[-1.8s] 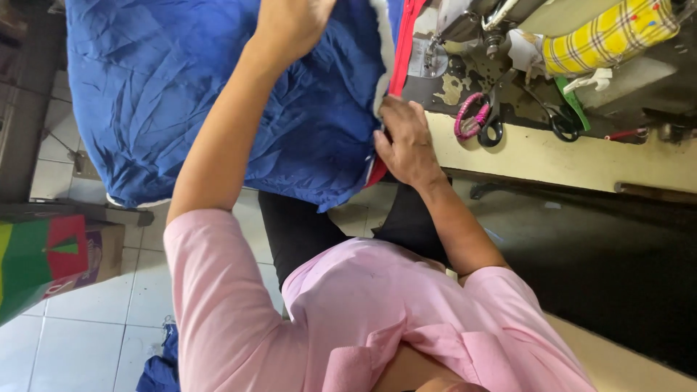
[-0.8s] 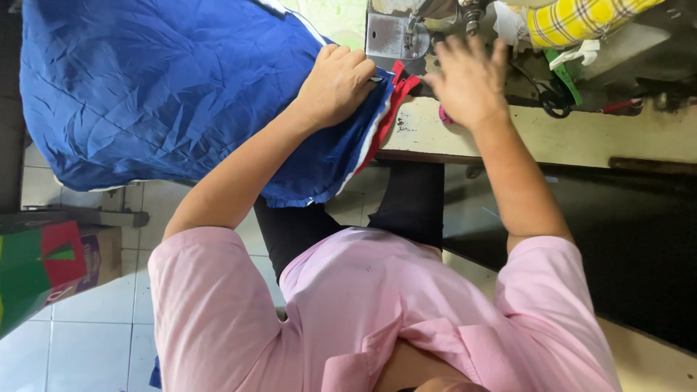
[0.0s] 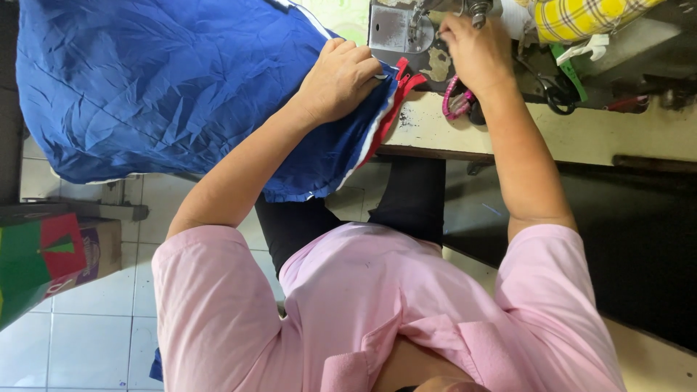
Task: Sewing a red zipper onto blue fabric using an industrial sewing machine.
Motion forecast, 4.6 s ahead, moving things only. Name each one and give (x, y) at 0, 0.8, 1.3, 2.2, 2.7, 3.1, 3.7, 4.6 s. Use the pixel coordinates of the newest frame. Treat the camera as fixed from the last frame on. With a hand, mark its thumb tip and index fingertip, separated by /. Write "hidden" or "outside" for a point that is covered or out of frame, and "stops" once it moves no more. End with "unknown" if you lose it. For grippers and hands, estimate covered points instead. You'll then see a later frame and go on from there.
left hand: (380, 74)/(373, 76) (387, 90)/(378, 72) (377, 90)/(372, 71) (396, 76)/(394, 63) (398, 81)/(395, 67) (397, 80)/(395, 65) (391, 88)/(373, 79) (395, 85)/(375, 86)
right hand: (443, 37)/(444, 33) (409, 77)/(418, 65) (409, 75)/(411, 68) (402, 77)/(420, 58) (405, 73)/(404, 65) (401, 80)/(404, 68) (404, 81)/(409, 74) (407, 84)/(411, 81)

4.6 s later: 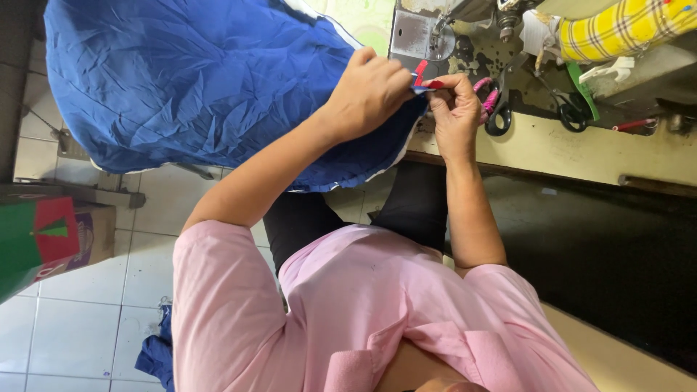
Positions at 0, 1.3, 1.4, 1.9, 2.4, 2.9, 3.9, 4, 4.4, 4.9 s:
blue fabric with red zipper: (220, 87) (234, 86) (235, 86) (232, 86) (233, 87) (234, 80) (237, 80) stops
left hand: (417, 88)/(397, 88) (425, 81)/(416, 66) (426, 80)/(417, 67) (425, 71)/(420, 62) (414, 77)/(408, 46) (421, 77)/(404, 91) (422, 108)/(431, 74) (422, 108)/(432, 75) (426, 103)/(433, 73) (426, 93)/(436, 65)
right hand: (429, 88)/(433, 86) (429, 80)/(438, 64) (429, 80)/(439, 63) (431, 73)/(437, 62) (433, 68)/(447, 47) (433, 70)/(452, 48) (432, 69)/(444, 52) (431, 69)/(444, 49) (431, 67)/(441, 58) (435, 58)/(441, 58)

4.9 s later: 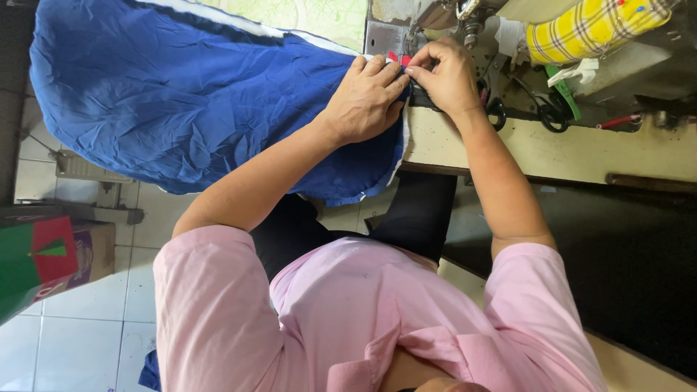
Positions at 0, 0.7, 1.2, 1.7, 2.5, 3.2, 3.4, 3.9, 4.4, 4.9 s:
blue fabric with red zipper: (212, 100) (219, 101) (219, 103) (225, 106) stops
left hand: (398, 102)/(406, 74) (401, 87)/(409, 58) (403, 84)/(408, 57) (407, 82)/(409, 56) (406, 81)/(407, 58) (407, 81)/(407, 58) (407, 81)/(407, 58) (404, 77)/(403, 62) (405, 79)/(401, 69) (403, 73)/(402, 66)
right hand: (408, 66)/(413, 66) (409, 54)/(415, 55) (413, 52)/(414, 55) (415, 53)/(420, 46) (418, 40)/(425, 47) (418, 39)/(424, 42) (422, 43)/(425, 44) (429, 67)/(414, 55) (433, 69)/(414, 54) (431, 75)/(412, 55)

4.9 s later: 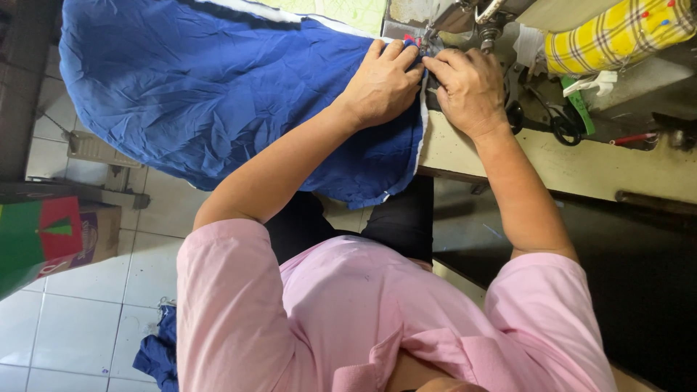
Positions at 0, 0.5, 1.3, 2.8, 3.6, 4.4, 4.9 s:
blue fabric with red zipper: (237, 96) (237, 94) (237, 94) (269, 107) (247, 117) (244, 112) (245, 109)
left hand: (416, 77)/(415, 70) (415, 75)/(415, 68) (415, 75)/(412, 71) (126, 61)/(87, 47) (395, 143)/(385, 120) (405, 124)/(398, 133) (412, 137)/(401, 141)
right hand: (444, 80)/(426, 59) (443, 82)/(428, 59) (443, 82)/(428, 58) (396, 194)/(400, 180) (363, 203)/(373, 183) (418, 146)/(413, 137) (450, 86)/(418, 70)

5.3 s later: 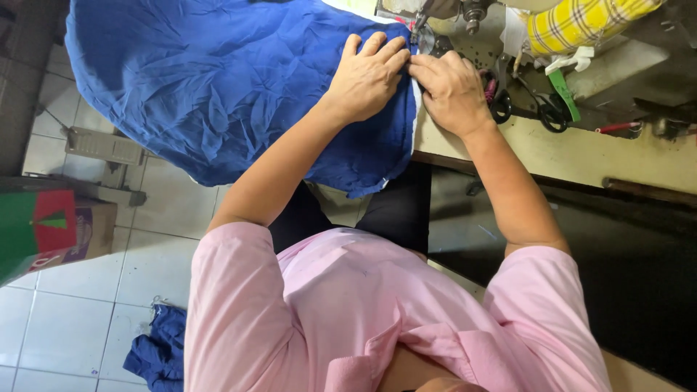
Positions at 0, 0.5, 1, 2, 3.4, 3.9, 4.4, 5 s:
blue fabric with red zipper: (245, 87) (243, 81) (244, 81) (241, 82) (253, 92) (253, 104) (246, 101) (250, 119)
left hand: (398, 68)/(404, 55) (396, 69)/(401, 53) (397, 68)/(401, 50) (394, 65)/(399, 54) (114, 53)/(75, 49) (74, 20)/(64, 24) (274, 58)/(281, 43) (386, 121)/(375, 124)
right hand: (424, 77)/(409, 66) (427, 79)/(408, 64) (427, 76)/(409, 62) (430, 78)/(410, 57) (410, 174)/(404, 163) (386, 183)/(390, 159) (365, 191)/(388, 175) (379, 194)/(383, 170)

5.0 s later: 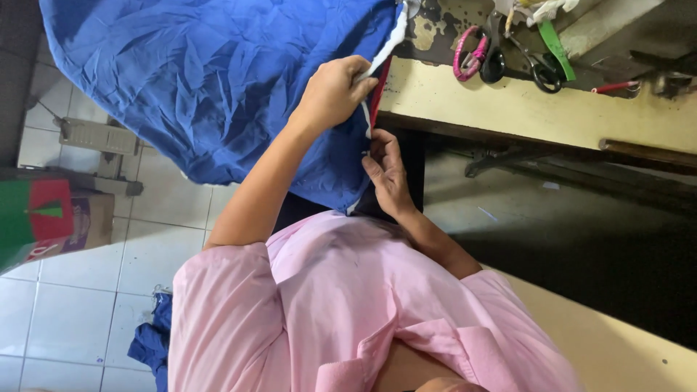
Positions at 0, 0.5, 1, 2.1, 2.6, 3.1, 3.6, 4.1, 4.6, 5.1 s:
blue fabric with red zipper: (229, 82) (231, 80) (224, 59) (221, 47) (221, 47) (218, 43) (220, 41) stops
left hand: (372, 82)/(360, 85) (382, 87)/(375, 96) (379, 96)/(379, 90) (386, 84)/(381, 67) (376, 44)/(374, 32) (376, 47)/(373, 40) (377, 43)/(379, 33) (377, 39)/(379, 26) (377, 37)/(376, 24) (378, 29)/(378, 19)
right hand: (366, 158)/(370, 135) (379, 165)/(377, 150) (428, 28)/(396, 13) (417, 39)/(390, 26) (407, 72)/(387, 53) (407, 61)/(389, 50) (405, 59)/(393, 48) (403, 33)/(391, 14) (406, 36)/(393, 9) (408, 34)/(393, 7)

